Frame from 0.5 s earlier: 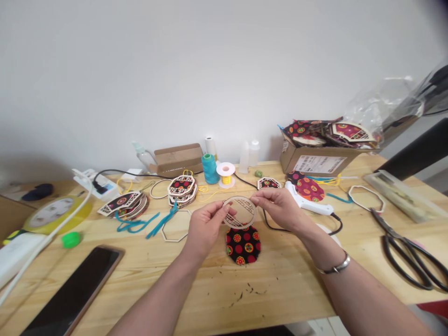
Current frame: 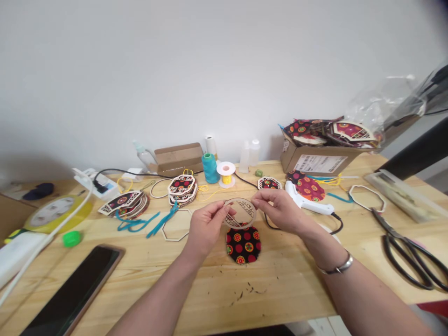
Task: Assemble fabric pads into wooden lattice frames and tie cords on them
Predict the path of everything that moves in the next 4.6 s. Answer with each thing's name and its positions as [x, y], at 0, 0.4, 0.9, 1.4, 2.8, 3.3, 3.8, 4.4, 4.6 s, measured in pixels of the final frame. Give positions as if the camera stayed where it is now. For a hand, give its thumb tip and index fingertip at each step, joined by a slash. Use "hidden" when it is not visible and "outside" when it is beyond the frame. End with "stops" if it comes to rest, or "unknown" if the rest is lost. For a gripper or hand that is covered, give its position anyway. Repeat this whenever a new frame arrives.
round wooden lattice frame: [239, 213] [237, 208] [237, 206] [237, 208] [238, 198] [234, 196] [232, 196] [239, 201] [239, 202]
left hand: [232, 206]/[235, 213] [229, 209]/[233, 203] [230, 215]/[238, 205] [229, 215]/[237, 206] [227, 200]/[230, 201] [214, 192]/[225, 197] [222, 199]/[222, 192] [226, 200]/[230, 200] [225, 202]/[231, 203]
right hand: [254, 199]/[253, 209] [260, 187]/[259, 195] [244, 208]/[238, 206] [247, 208]/[241, 212] [250, 197]/[254, 208] [254, 198]/[247, 199] [259, 192]/[248, 186] [250, 195]/[252, 202] [250, 194]/[252, 201]

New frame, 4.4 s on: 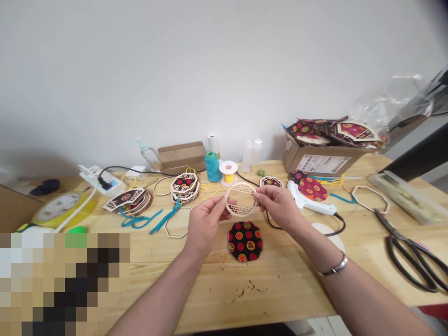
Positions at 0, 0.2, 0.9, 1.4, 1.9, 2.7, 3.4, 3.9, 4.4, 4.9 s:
round wooden lattice frame: [241, 200] [241, 200] [243, 198] [244, 197] [240, 203] [240, 207] [240, 209] [244, 209] stops
left hand: [229, 199]/[233, 198] [228, 200]/[233, 201] [220, 204]/[223, 208] [219, 199]/[224, 193] [223, 202]/[226, 198] [219, 200]/[223, 202] [224, 203]/[228, 200] [227, 205]/[231, 205] [226, 210]/[229, 213] [225, 208]/[231, 207]
right hand: [252, 193]/[254, 201] [252, 193]/[254, 200] [252, 191]/[257, 199] [252, 191]/[257, 199] [251, 196]/[253, 204] [251, 198]/[253, 208] [250, 198]/[250, 207] [250, 197]/[258, 211] stops

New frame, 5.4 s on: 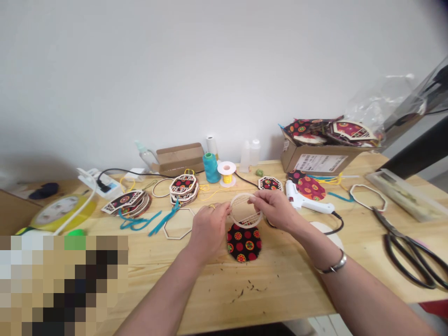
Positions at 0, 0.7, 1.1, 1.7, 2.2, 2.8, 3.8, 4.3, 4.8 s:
round wooden lattice frame: [246, 210] [246, 215] [246, 213] [248, 212] [247, 216] [249, 205] [235, 199] stops
large black scissors: [405, 247] [405, 247] [405, 247] [405, 247] [405, 247] [405, 247] hidden hidden [368, 200]
left hand: [227, 210]/[231, 206] [224, 213]/[228, 215] [222, 211]/[228, 212] [227, 212]/[231, 212] [228, 216]/[228, 222] [210, 198]/[211, 203] [226, 201]/[228, 198] stops
right hand: [250, 197]/[256, 211] [248, 200]/[253, 214] [250, 198]/[251, 211] [251, 198]/[254, 211] [250, 204]/[260, 216] [255, 194]/[262, 208] [344, 202]/[345, 208] unknown

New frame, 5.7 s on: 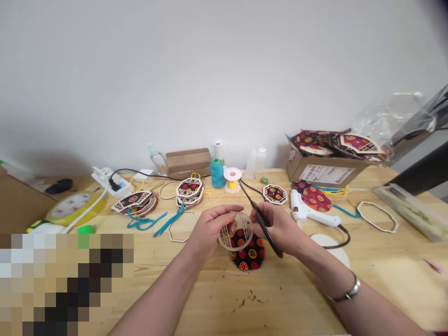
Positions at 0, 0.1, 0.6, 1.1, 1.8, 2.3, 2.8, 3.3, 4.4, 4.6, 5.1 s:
round wooden lattice frame: [236, 231] [237, 232] [231, 213] [223, 208] stops
large black scissors: [260, 218] [262, 216] [266, 205] [257, 209] stops
left hand: [238, 214]/[244, 210] [238, 213]/[243, 207] [229, 206]/[236, 198] [220, 201]/[227, 194] stops
right hand: [247, 228]/[252, 221] [246, 227]/[253, 221] [251, 211]/[260, 209] [253, 216]/[264, 212] [256, 215]/[264, 211] [256, 216]/[265, 211] [257, 217]/[266, 213] [252, 218]/[266, 223] [255, 218]/[266, 216] [255, 219]/[266, 216] [255, 218]/[267, 220]

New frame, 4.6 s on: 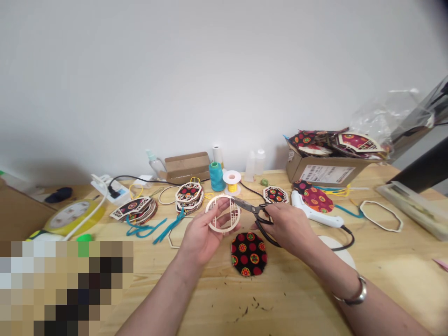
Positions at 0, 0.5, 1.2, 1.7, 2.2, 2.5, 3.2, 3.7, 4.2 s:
large black scissors: [258, 214] [258, 214] [259, 214] [258, 212] [258, 213] [259, 213] [259, 214] [261, 212] [267, 209]
right hand: [256, 222]/[267, 219] [256, 222]/[269, 223] [252, 223]/[268, 222] [258, 219]/[268, 218] [258, 219]/[270, 218] [257, 220]/[270, 219] [256, 223]/[270, 220] [253, 219]/[269, 224] [249, 224]/[257, 221]

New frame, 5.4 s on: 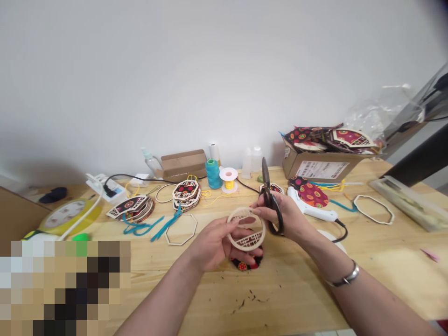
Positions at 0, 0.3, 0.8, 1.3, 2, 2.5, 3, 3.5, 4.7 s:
round wooden lattice frame: [246, 230] [227, 207] [223, 205] [215, 205] stops
large black scissors: [270, 197] [264, 200] [256, 204] [254, 206] [254, 207] [259, 210] [254, 208] stops
left hand: [240, 220]/[255, 220] [220, 203]/[231, 195] [217, 202]/[227, 192] [212, 201]/[223, 191] [222, 205]/[223, 192] [222, 206]/[223, 191] [224, 207]/[224, 191] stops
right hand: [251, 212]/[259, 209] [249, 211]/[257, 209] [252, 210]/[264, 211] [250, 214]/[262, 210] [251, 214]/[265, 211] [248, 215]/[264, 222] [251, 214]/[262, 210] [250, 216]/[265, 214] [251, 216]/[264, 213]

